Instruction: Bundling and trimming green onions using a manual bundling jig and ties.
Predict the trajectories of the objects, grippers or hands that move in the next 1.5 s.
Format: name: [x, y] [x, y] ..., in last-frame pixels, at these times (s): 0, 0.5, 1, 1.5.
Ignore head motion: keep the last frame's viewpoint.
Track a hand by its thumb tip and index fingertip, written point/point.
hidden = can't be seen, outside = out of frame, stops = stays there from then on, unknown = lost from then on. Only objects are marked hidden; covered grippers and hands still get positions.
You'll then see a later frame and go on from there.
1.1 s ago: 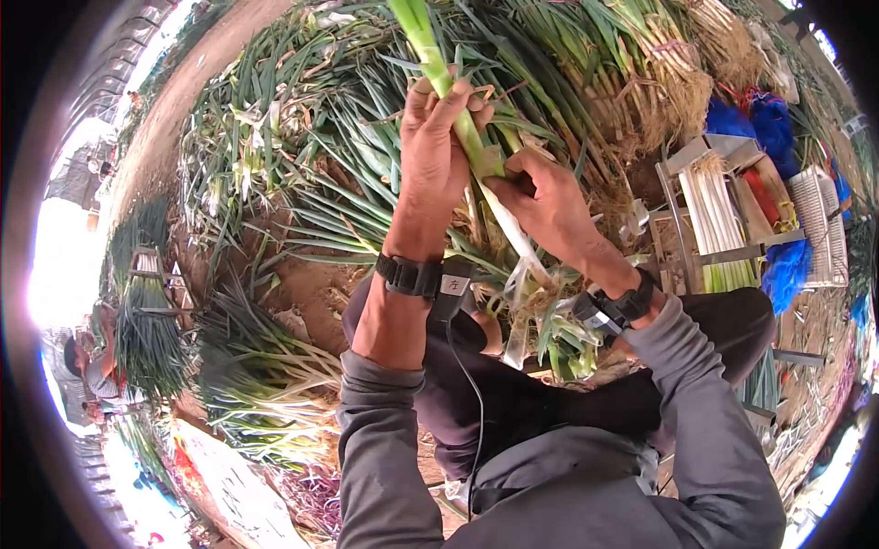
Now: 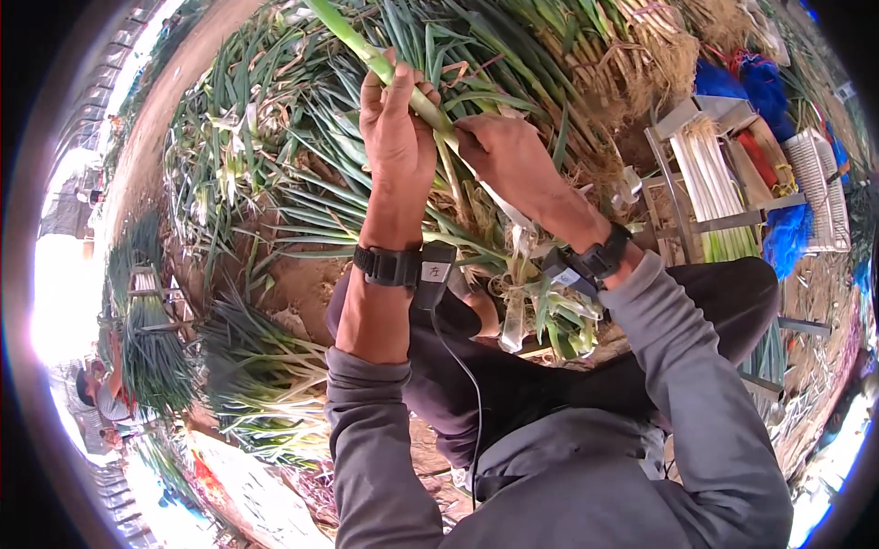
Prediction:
long green onion with white stalk: [429, 113] [431, 112] [447, 120] [446, 134]
left hand: [403, 69]/[396, 54] [407, 71]/[401, 55] [411, 72]/[417, 45] [403, 77]/[412, 47]
right hand: [461, 139]/[466, 134] [468, 139]/[473, 132] [478, 139]/[484, 153] [480, 154]/[481, 169]

